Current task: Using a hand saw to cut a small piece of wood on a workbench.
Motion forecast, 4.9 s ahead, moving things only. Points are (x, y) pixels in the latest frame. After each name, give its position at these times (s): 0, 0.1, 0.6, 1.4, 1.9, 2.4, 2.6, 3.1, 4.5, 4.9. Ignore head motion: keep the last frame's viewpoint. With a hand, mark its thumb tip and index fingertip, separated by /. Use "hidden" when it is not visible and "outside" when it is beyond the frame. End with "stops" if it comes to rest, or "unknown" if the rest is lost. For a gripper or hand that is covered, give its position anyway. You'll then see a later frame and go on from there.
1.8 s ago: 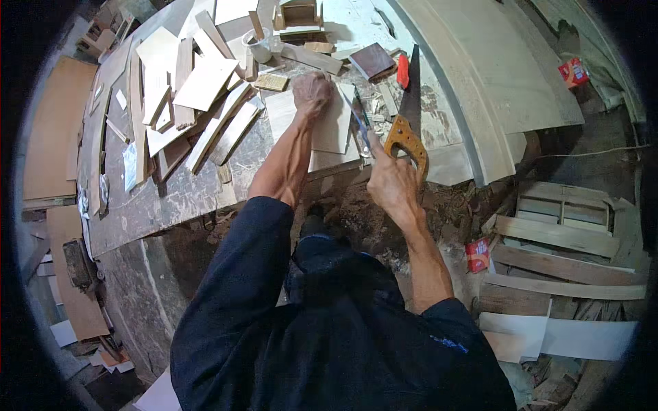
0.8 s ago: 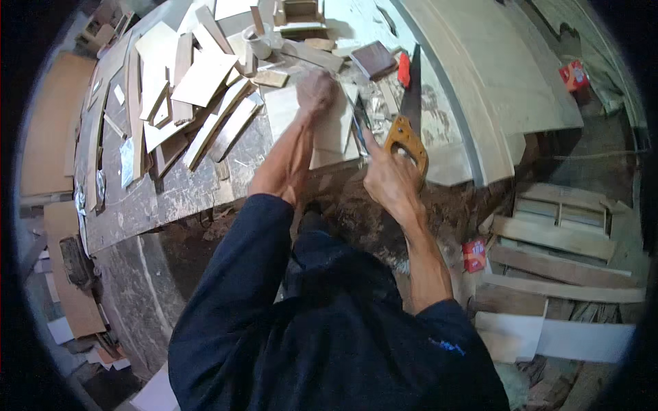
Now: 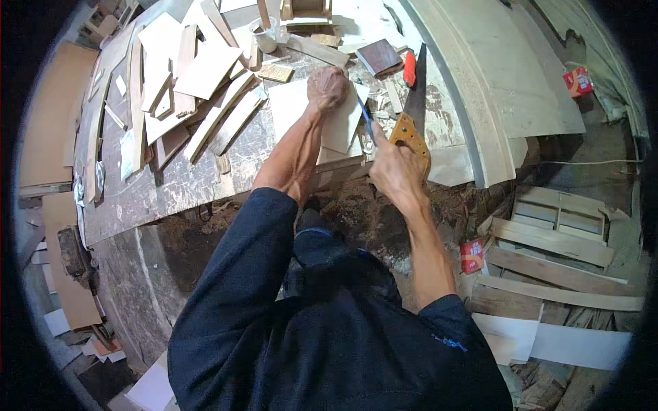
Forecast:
small blue hacksaw: (368, 121) (371, 133) (368, 133) (369, 136) (368, 137) (366, 138) (366, 128) (365, 128) (365, 127) (369, 139)
right hand: (386, 161)/(383, 127) (387, 160)/(382, 127) (381, 162)/(380, 130) (380, 169)/(380, 138) (381, 166)/(381, 132) (375, 170)/(375, 134) (377, 166)/(380, 136) (374, 169)/(374, 138) (373, 161)/(375, 131) (379, 175)/(381, 141)

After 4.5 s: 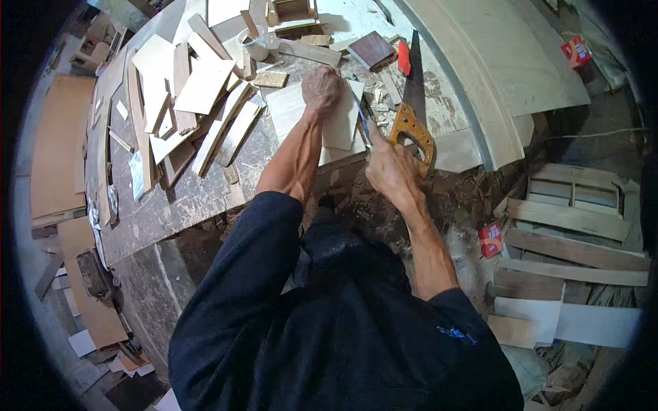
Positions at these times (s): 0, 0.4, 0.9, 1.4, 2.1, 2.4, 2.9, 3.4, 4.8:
small blue hacksaw: (365, 122) (370, 135) (369, 131) (370, 127) (372, 136) (370, 131) (370, 129) (369, 125) (377, 128)
left hand: (335, 74)/(332, 77) (335, 77)/(332, 80) (336, 79)/(332, 82) (340, 75)/(336, 80) (337, 73)/(332, 80) (336, 76)/(331, 83) (338, 74)/(333, 80) (338, 71)/(331, 78) (338, 100)/(327, 86)
right hand: (377, 156)/(376, 126) (384, 169)/(382, 135) (382, 160)/(378, 129) (384, 154)/(383, 124) (381, 163)/(379, 135) (384, 165)/(381, 134) (385, 161)/(382, 131) (385, 161)/(380, 132) (398, 162)/(388, 127)

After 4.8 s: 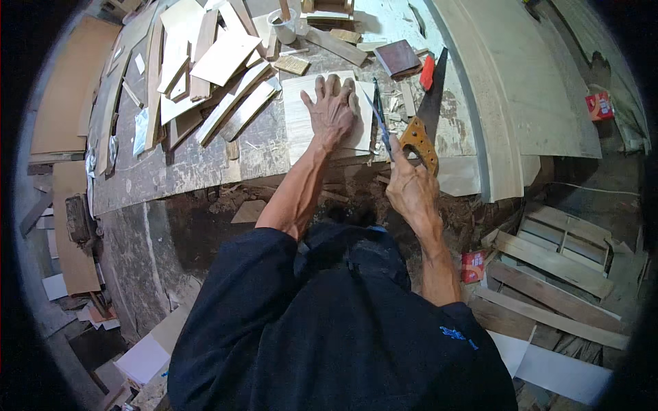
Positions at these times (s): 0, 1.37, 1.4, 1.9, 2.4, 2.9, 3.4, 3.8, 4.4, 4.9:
right hand: (400, 172)/(397, 135) (397, 182)/(398, 149) (396, 181)/(396, 148) (398, 175)/(399, 143) (402, 173)/(403, 140) (407, 165)/(403, 134) (411, 165)/(405, 134) (406, 163)/(401, 129) (407, 167)/(404, 135) (403, 164)/(400, 135)

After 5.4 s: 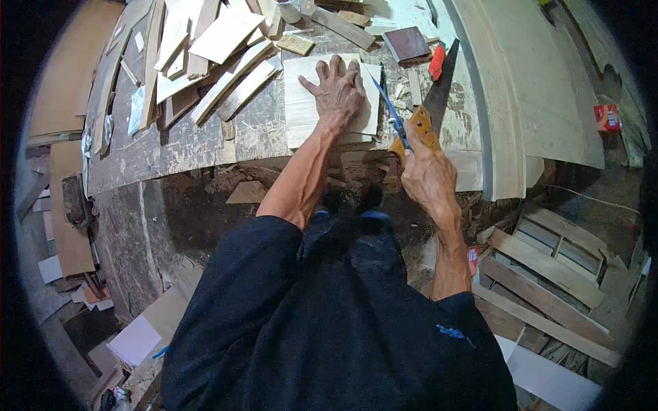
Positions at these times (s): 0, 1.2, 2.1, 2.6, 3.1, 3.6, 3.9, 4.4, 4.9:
small blue hacksaw: (398, 124) (396, 141) (389, 144) (411, 141) (462, 118) (457, 109) (456, 109) (464, 111) (423, 87)
small pale plywood piece: (358, 100) (356, 99) (357, 99) (356, 98) (347, 97) (334, 89) (327, 88) (335, 88) (326, 91)
left hand: (359, 80)/(353, 66) (350, 81)/(345, 62) (356, 82)/(358, 65) (355, 81)/(350, 62) (352, 94)/(331, 68) (362, 103)/(330, 73) (352, 99)/(324, 73) (355, 110)/(332, 72) (313, 113)/(327, 72)
right hand: (411, 155)/(411, 123) (404, 173)/(405, 140) (392, 184)/(398, 150) (414, 176)/(423, 154) (455, 137)/(452, 140) (458, 125)/(465, 119) (454, 128)/(467, 118) (458, 131)/(464, 132) (421, 118)/(421, 120)

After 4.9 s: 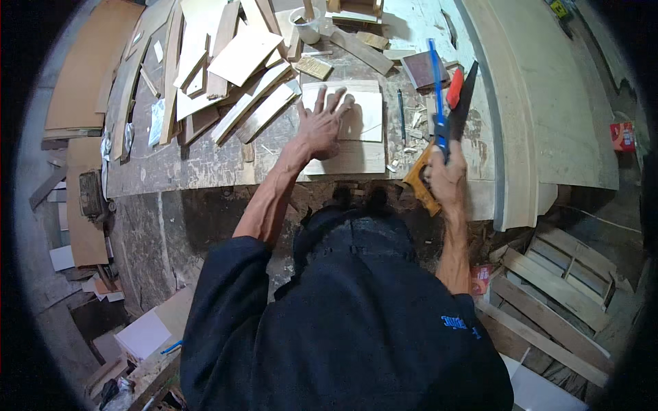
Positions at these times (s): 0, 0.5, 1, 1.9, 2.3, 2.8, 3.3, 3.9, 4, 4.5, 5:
small blue hacksaw: (440, 118) (384, 97) (354, 140) (331, 166) (328, 169) (328, 168) (326, 166) (326, 159) (323, 150) (319, 146) (321, 144)
small pale plywood piece: (344, 116) (343, 112) (347, 112) (345, 129) (347, 130) (347, 130) (349, 130) (348, 130) (347, 125) stops
left hand: (331, 138)/(346, 97) (314, 134)/(305, 124) (307, 119)/(302, 116) (308, 112)/(303, 114) (307, 112)/(304, 113) (307, 115)/(307, 114) (308, 116)/(307, 118) (309, 114)/(306, 117) (309, 112)/(306, 115) (306, 114)/(302, 113) (310, 113)/(309, 110)
right hand: (436, 150)/(436, 152) (382, 124)/(395, 121) (359, 164)/(364, 162) (346, 202)/(343, 166) (342, 204)/(336, 171) (342, 203)/(338, 170) (342, 202)/(338, 168) (337, 194)/(336, 160) (334, 183)/(336, 148) (332, 186)/(330, 145) (333, 179)/(331, 141)

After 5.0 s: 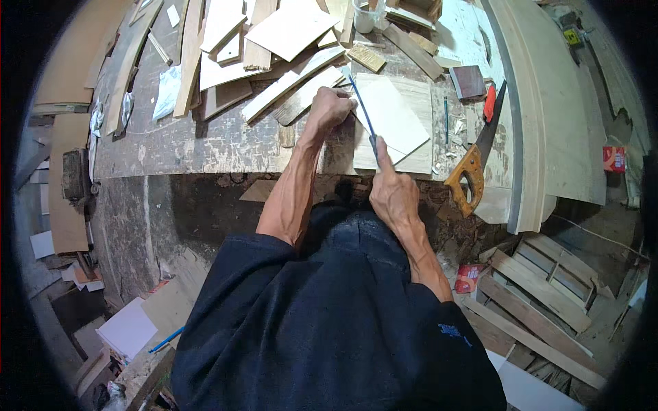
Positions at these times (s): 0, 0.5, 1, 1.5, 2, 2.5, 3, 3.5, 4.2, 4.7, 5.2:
small blue hacksaw: (373, 139) (372, 139) (372, 143) (374, 142) (425, 152) (442, 155) (445, 168) (438, 161) (429, 158) (426, 156) (424, 154)
small pale plywood piece: (390, 120) (388, 120) (386, 119) (388, 118) (422, 135) (421, 132) (425, 134) (444, 131) stops
left hand: (353, 104)/(349, 100) (352, 103)/(347, 102) (352, 100)/(349, 99) (354, 99)/(349, 96) (410, 100)/(408, 95) (413, 93)/(411, 91) (409, 121)/(417, 98) (426, 132)/(423, 101) (426, 117)/(428, 101) stops
right hand: (381, 175)/(385, 137) (383, 181)/(384, 144) (381, 180)/(385, 140) (380, 181)/(386, 141) (423, 186)/(437, 156) (436, 186)/(445, 164) (440, 197)/(456, 172) (434, 196)/(448, 166) (418, 189)/(436, 161) stops

